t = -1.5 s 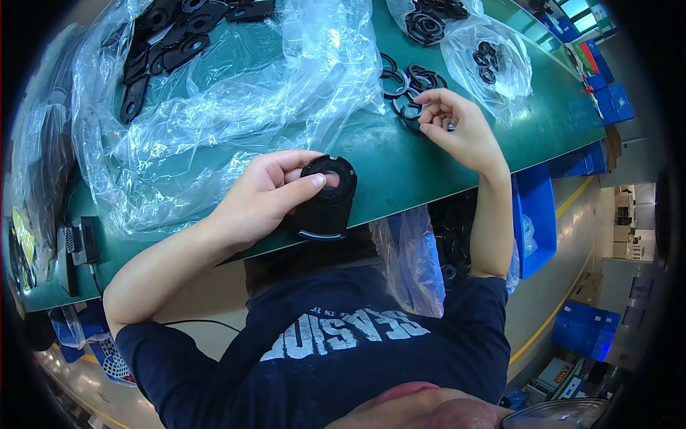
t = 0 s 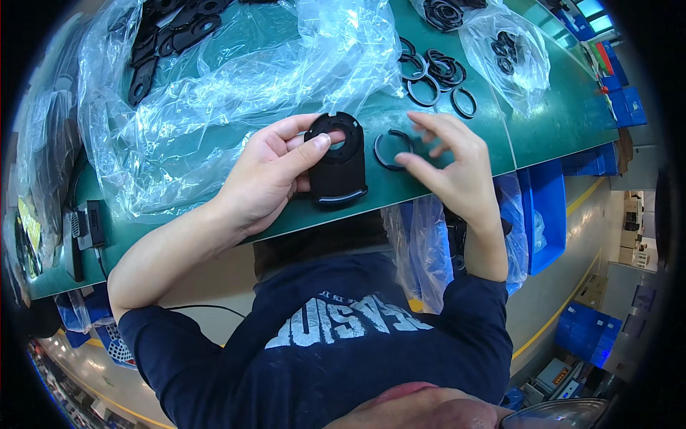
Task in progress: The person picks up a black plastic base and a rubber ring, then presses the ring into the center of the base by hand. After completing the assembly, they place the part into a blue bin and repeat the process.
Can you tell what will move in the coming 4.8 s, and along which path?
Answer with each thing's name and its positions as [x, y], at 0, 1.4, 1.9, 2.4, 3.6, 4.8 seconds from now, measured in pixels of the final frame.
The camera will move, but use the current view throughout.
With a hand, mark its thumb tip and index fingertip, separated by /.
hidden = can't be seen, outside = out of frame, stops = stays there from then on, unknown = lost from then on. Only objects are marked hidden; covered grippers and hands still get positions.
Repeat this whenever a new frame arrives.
black plastic base: [338, 163] [348, 171] [351, 183] [348, 181] [353, 171] [359, 186]
large black rubber ring: [393, 150] [349, 146] [356, 158] [354, 152] [353, 146] [350, 162]
left hand: [328, 136]/[337, 126] [335, 147]/[353, 135] [342, 162]/[354, 153] [336, 153]/[350, 151] [340, 167]/[351, 123] [338, 168]/[354, 142]
right hand: [409, 157]/[416, 121] [349, 166]/[363, 117] [355, 144]/[351, 132] [358, 146]/[356, 115] [378, 151]/[382, 130] [370, 163]/[364, 145]

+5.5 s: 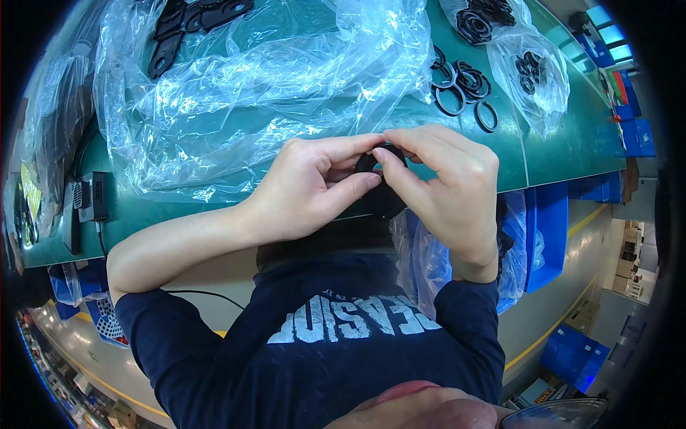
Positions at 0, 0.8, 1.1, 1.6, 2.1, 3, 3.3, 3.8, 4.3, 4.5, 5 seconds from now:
black plastic base: [382, 188] [393, 190] [385, 186] [379, 197] [383, 200] [391, 174] [388, 168] [388, 199] [458, 233] hidden hidden
large black rubber ring: [381, 159] [380, 155] [382, 156] [381, 166] [384, 160] [390, 148] [389, 144] [386, 180] hidden hidden hidden
left hand: [368, 179]/[381, 138] [369, 163]/[383, 146] [366, 154]/[381, 145] [365, 161]/[373, 157] [364, 157]/[380, 146] [372, 167]/[384, 140] [371, 163]/[384, 137] [371, 166]/[382, 162] [354, 176]/[373, 159] [351, 168]/[368, 149] [373, 197]/[403, 161]
right hand: [392, 153]/[395, 137] [399, 161]/[403, 153] [396, 161]/[396, 150] [386, 168]/[384, 160] [384, 154]/[377, 153] [401, 143]/[404, 119] [391, 162]/[390, 132] [404, 192]/[399, 159] [468, 227]/[468, 220] [476, 250]/[483, 249] [455, 233]/[461, 227]

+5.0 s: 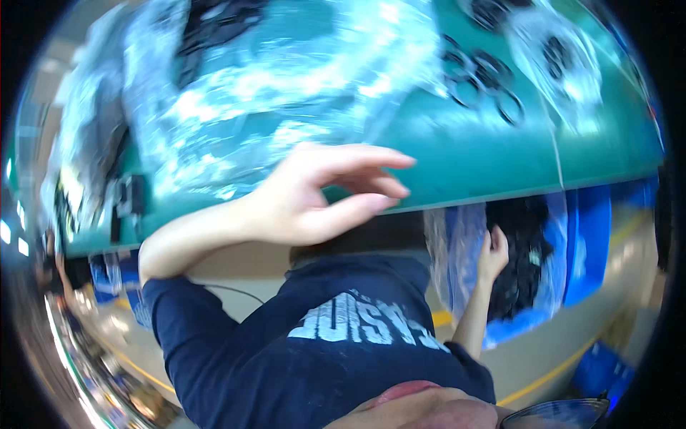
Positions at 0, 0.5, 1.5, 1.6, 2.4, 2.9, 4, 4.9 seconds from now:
black plastic base: hidden [230, 25] [337, 123] [336, 126] [343, 157] [364, 178] [364, 170] [361, 167]
small black ring insert: hidden hidden [544, 59] [549, 56] [360, 128] [373, 154] [372, 144] [379, 142]
large black rubber ring: [464, 90] [464, 90] [464, 90] [464, 90] [464, 90] [458, 89] [443, 133] [384, 142]
left hand: [369, 197]/[400, 158] [242, 28]/[242, 13] [313, 81]/[332, 91] [322, 87]/[341, 95] [349, 123]/[371, 115] [360, 149]/[380, 138] [357, 138]/[376, 133] [359, 148]/[380, 126]
right hand: [488, 233]/[495, 227] [456, 216]/[456, 211] [540, 65]/[546, 67] [548, 55]/[551, 59] [379, 155]/[374, 126] [445, 102]/[450, 92] [447, 145]/[459, 120] [390, 168]/[393, 106]

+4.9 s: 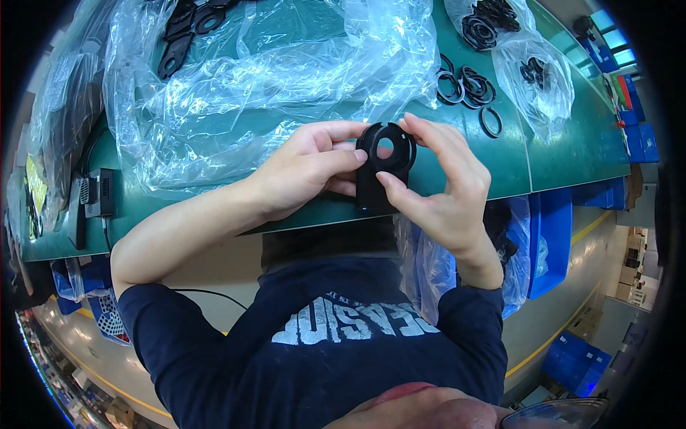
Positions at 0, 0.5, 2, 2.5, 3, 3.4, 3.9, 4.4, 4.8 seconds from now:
black plastic base: [381, 172] [379, 171] [382, 184] [375, 173] [374, 172] [382, 168] [375, 188] [379, 194] [374, 203]
large black rubber ring: [390, 149] [384, 149] [386, 157] [378, 148] [377, 153] [382, 145] [375, 154] [378, 164] [377, 168]
left hand: [368, 152]/[383, 133] [372, 156]/[385, 136] [375, 164]/[385, 151] [371, 169]/[382, 152] [369, 175]/[380, 153] [363, 161]/[380, 133] [371, 163]/[387, 143] [370, 167]/[382, 154] [366, 168]/[375, 162]
right hand: [395, 174]/[410, 117] [390, 170]/[401, 124] [384, 139]/[379, 127] [389, 170]/[399, 128] [386, 172]/[395, 129] [404, 158]/[408, 125] [393, 163]/[399, 151] [391, 176]/[392, 161] [386, 178]/[386, 166]

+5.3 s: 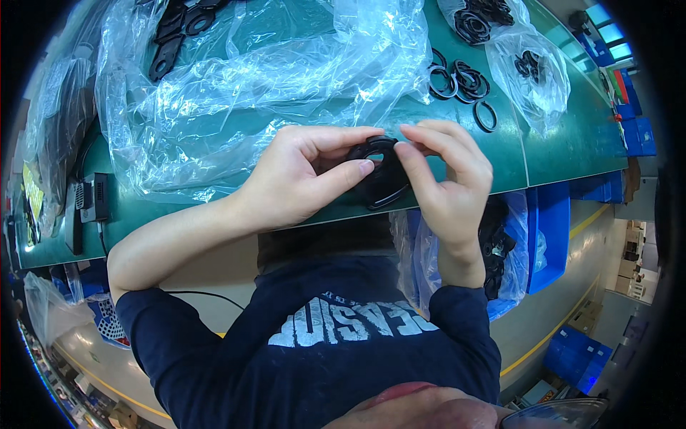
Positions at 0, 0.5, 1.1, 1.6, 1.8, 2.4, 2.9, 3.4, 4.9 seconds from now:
black plastic base: [381, 177] [375, 178] [382, 174] [381, 189] [378, 188] [380, 194] [378, 199] [376, 197] [389, 167]
small black ring insert: [375, 158] [376, 156] [376, 155] hidden hidden hidden hidden hidden [382, 144]
left hand: [365, 168]/[382, 135] [362, 173]/[377, 132] [361, 162]/[376, 126] [360, 163]/[375, 147] [358, 163]/[372, 147] [359, 162]/[368, 154] [357, 165]/[363, 161] [357, 167]/[364, 158] [366, 162]/[381, 141]
right hand: [401, 148]/[405, 130] [388, 150]/[394, 132] [400, 149]/[408, 137] [389, 164]/[393, 150] [387, 163]/[393, 148] [384, 165]/[384, 156] [378, 168]/[378, 162] [381, 168]/[382, 163] [405, 134]/[409, 101]

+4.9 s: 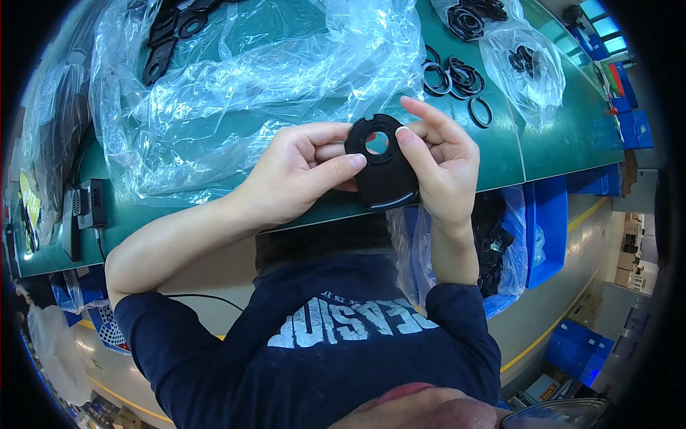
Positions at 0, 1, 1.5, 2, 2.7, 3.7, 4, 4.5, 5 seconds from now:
black plastic base: [384, 165] [379, 164] [381, 178] [406, 233] hidden hidden hidden hidden hidden
small black ring insert: [376, 143] [376, 142] [375, 156] [404, 226] hidden hidden hidden hidden hidden
large black rubber ring: [376, 140] [374, 141] [377, 155] [404, 226] hidden hidden hidden hidden hidden
black plastic base: hidden hidden hidden hidden hidden outside outside [311, 33] [353, 104]
left hand: [361, 161]/[375, 140] [360, 161]/[375, 132] [358, 149]/[374, 145] [348, 185]/[374, 169] [342, 169]/[360, 152] outside outside [284, 8]/[284, 4] [340, 74]/[345, 70]
right hand: [400, 132]/[403, 99] [385, 141]/[394, 108] [391, 174]/[381, 135] [423, 232]/[420, 209] [461, 230]/[469, 229] [427, 226]/[426, 219] [467, 227]/[467, 217] [516, 61]/[519, 58] [516, 59]/[517, 59]

